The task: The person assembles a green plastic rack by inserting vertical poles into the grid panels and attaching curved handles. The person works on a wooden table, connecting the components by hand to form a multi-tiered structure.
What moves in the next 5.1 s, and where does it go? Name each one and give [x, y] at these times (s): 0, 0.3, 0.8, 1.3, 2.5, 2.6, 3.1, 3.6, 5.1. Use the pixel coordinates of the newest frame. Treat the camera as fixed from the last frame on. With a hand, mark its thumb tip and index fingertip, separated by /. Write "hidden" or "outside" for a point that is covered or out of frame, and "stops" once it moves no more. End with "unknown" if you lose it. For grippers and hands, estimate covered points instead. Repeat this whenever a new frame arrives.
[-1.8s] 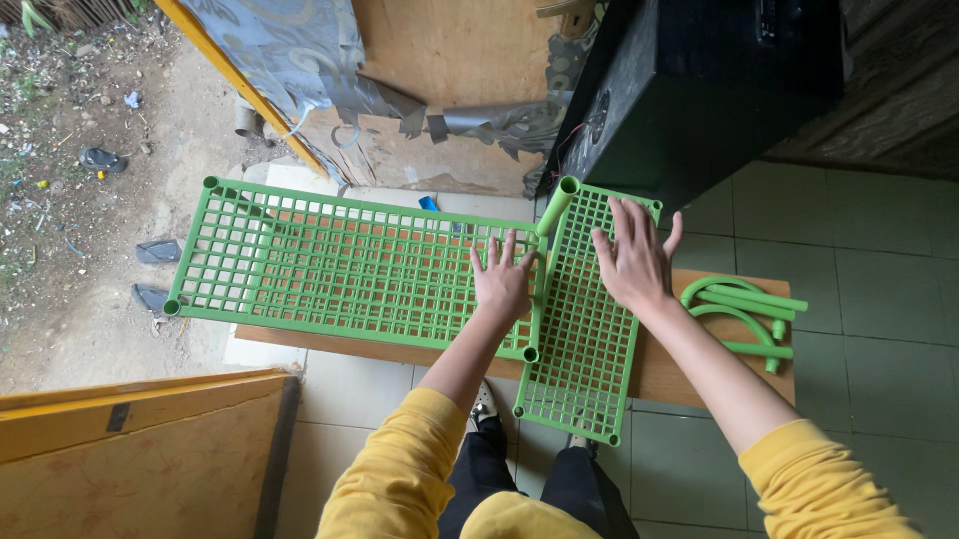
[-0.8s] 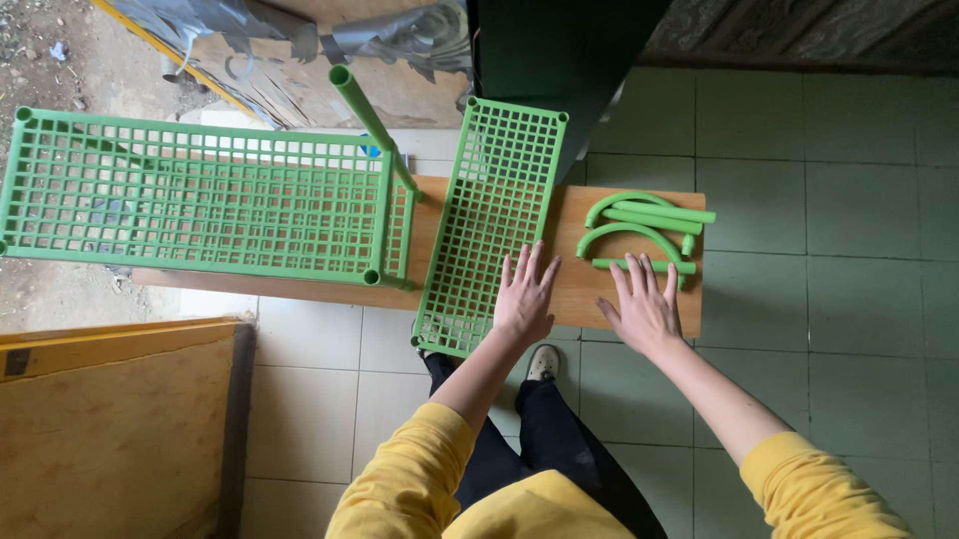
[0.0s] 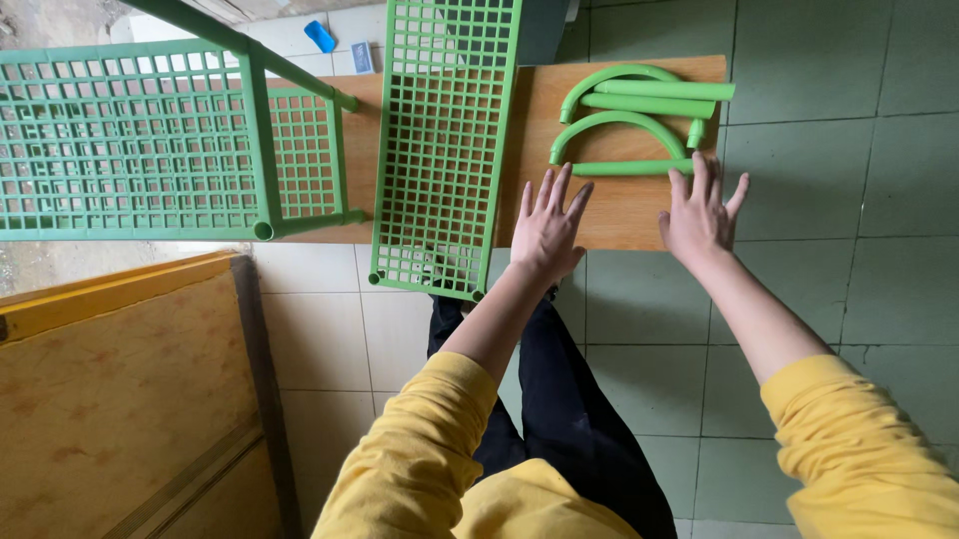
green plastic pole: [634, 168] [633, 178] [637, 196] [636, 215] [385, 359] [355, 370] [209, 370] [141, 300] [194, 271]
left hand: [580, 253]/[588, 181] [577, 260]/[585, 188] [543, 265]/[541, 196] [538, 269]/[531, 196] [431, 327]/[408, 293] [414, 332]/[388, 293] [299, 313]/[254, 266] [307, 280]/[284, 224] [325, 277]/[296, 218]
right hand: [666, 218]/[678, 171] [669, 205]/[668, 169] [674, 209]/[682, 192] [652, 227]/[660, 209] [409, 346]/[401, 318] [386, 354]/[370, 327] [246, 327]/[215, 299] [178, 263]/[151, 225] [207, 238]/[207, 195]

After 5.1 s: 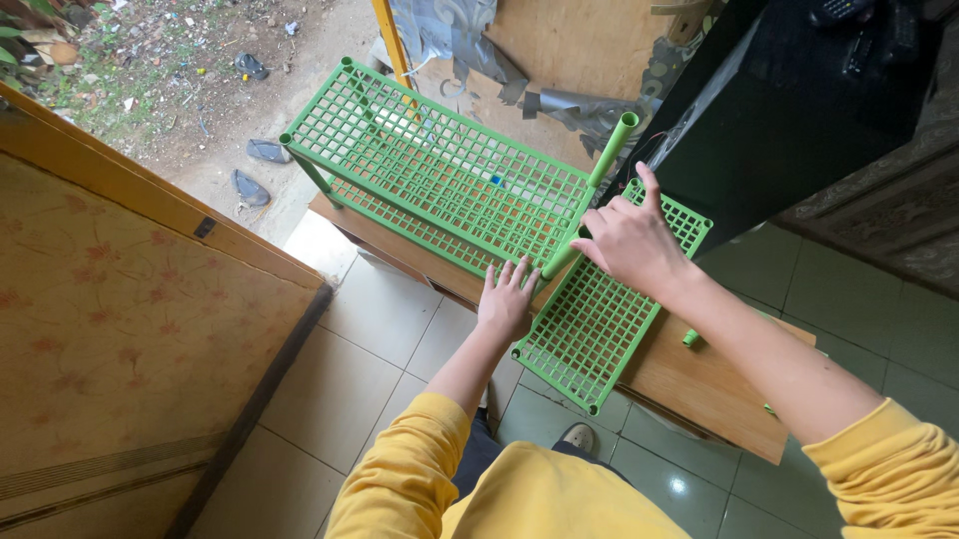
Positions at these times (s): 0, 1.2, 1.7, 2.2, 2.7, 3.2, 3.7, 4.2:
green plastic pole: [563, 258] [557, 264] [560, 252] [553, 270] [558, 264] [561, 258] [536, 263] [556, 266]
right hand: [573, 245]/[590, 225] [551, 233]/[569, 251] [565, 192]/[564, 200] [553, 244]/[552, 247] [560, 222]/[560, 226] [566, 205]/[566, 212] [533, 237]/[534, 240] [569, 224]/[567, 233]

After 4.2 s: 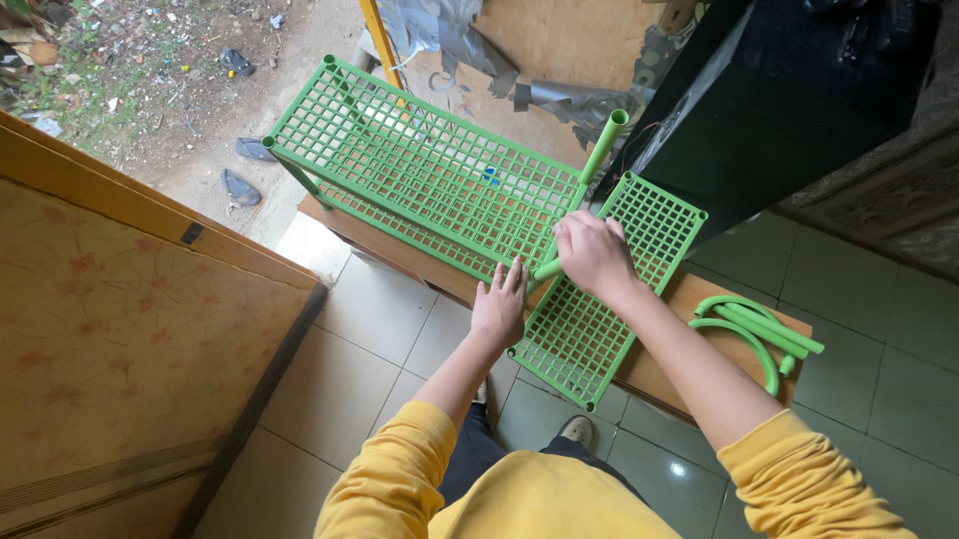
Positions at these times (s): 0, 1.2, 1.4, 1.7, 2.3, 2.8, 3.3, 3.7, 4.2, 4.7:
left hand: [515, 313]/[523, 263] [514, 317]/[522, 267] [517, 319]/[521, 268] [552, 272]/[526, 216] [568, 262]/[539, 178] [568, 265]/[539, 166] [565, 255]/[544, 167] [563, 245]/[563, 153] [655, 320]/[705, 242] [711, 376]/[753, 330]
right hand: [562, 227]/[560, 235] [546, 221]/[545, 223] [526, 226]/[534, 213] [573, 230]/[578, 200] [579, 246]/[571, 212] [575, 244]/[567, 211] [571, 237]/[585, 203] [582, 243]/[606, 207] [669, 323]/[699, 296] [755, 383]/[790, 350]

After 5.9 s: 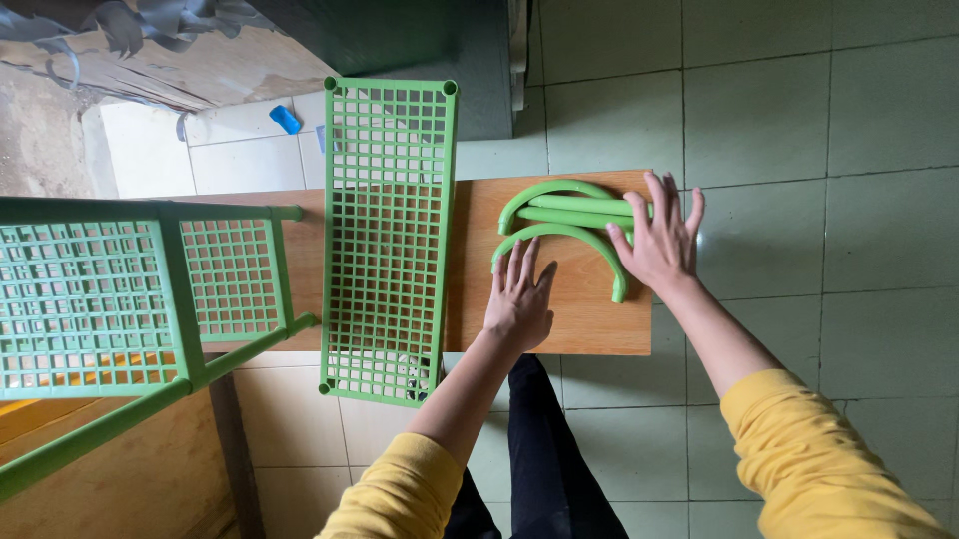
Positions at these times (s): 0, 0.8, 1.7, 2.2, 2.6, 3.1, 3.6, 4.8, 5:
green plastic pole: [590, 205] [609, 212] [409, 379] [259, 511] [98, 533] outside outside outside outside
left hand: [549, 313]/[551, 261] [542, 305]/[543, 256] [420, 399]/[383, 341] [290, 493]/[240, 456] [167, 507]/[90, 489] [32, 450]/outside outside outside outside
right hand: [613, 221]/[632, 194] [662, 223]/[671, 210] [421, 391]/[436, 365] [273, 518]/[271, 491] outside/[91, 517] outside outside outside outside

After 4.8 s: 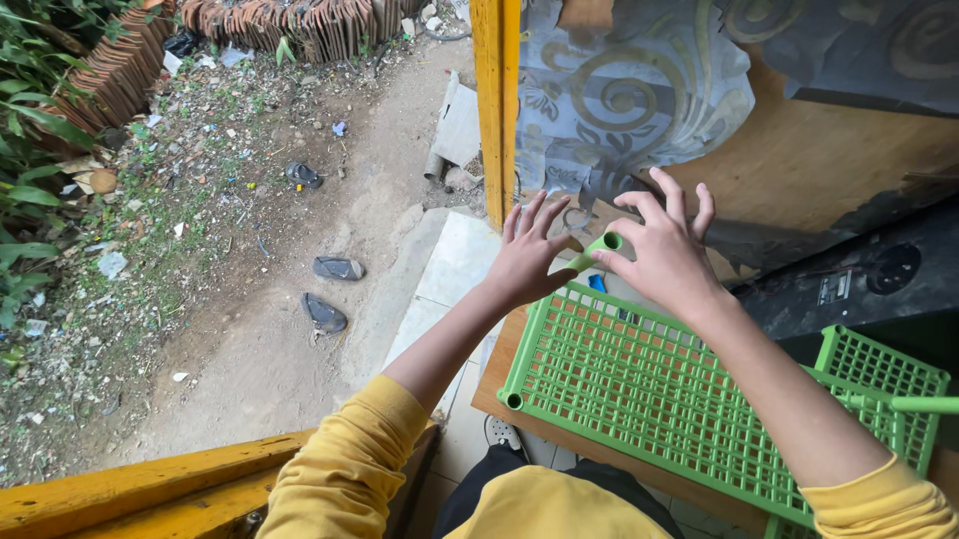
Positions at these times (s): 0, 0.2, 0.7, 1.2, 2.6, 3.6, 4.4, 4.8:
green plastic pole: [593, 253] [587, 259] [577, 251] [571, 256] [575, 269] [576, 269] [581, 252] [570, 268]
left hand: [574, 276]/[576, 249] [585, 277]/[582, 247] [579, 267]/[570, 251] [589, 268]/[580, 240] [583, 283]/[569, 261] [590, 282]/[575, 265] [582, 270]/[569, 253] [570, 277]/[557, 258]
right hand: [595, 264]/[612, 239] [592, 270]/[608, 244] [573, 261]/[590, 233] [584, 264]/[585, 241] [588, 276]/[592, 258] [595, 274]/[602, 258] [585, 255]/[588, 235] [569, 267]/[570, 250]

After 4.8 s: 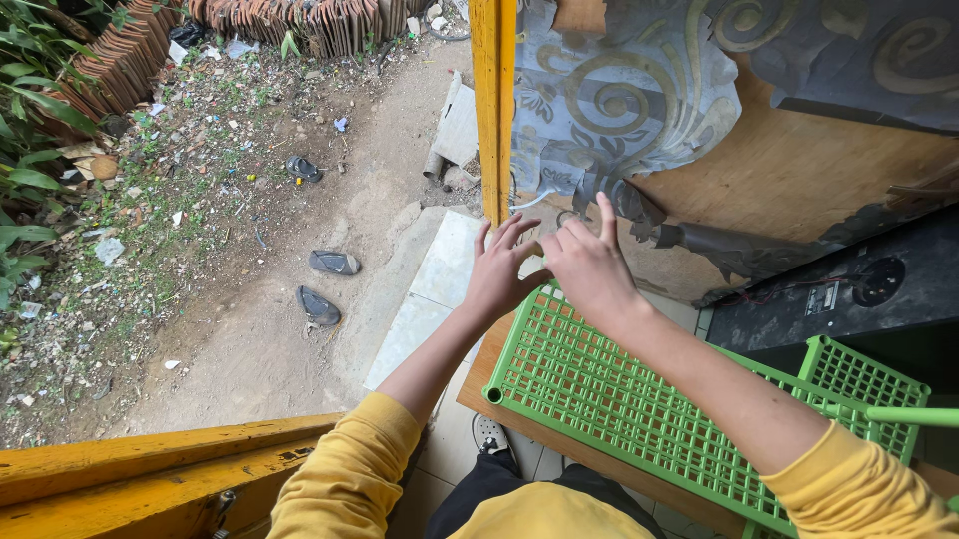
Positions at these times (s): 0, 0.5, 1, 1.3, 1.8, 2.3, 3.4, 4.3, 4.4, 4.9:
green plastic pole: [551, 266] [570, 251] [554, 273] [549, 267] [550, 257] [541, 262] [537, 266] [543, 272] [553, 266] [553, 266]
left hand: [552, 276]/[540, 255] [573, 268]/[560, 250] [551, 281]/[543, 255] [551, 270]/[546, 239] [555, 269]/[542, 238] [555, 271]/[546, 237] [551, 274]/[541, 239] [549, 289]/[533, 241] [547, 297]/[530, 253] [559, 331]/[536, 283]
right hand: [550, 265]/[551, 248] [575, 256]/[579, 236] [556, 266]/[557, 258] [542, 254]/[552, 235] [506, 197]/[509, 184] [511, 210]/[507, 200] [507, 215]/[507, 213] [514, 209]/[514, 196] [534, 201]/[527, 178] [616, 262]/[619, 224]

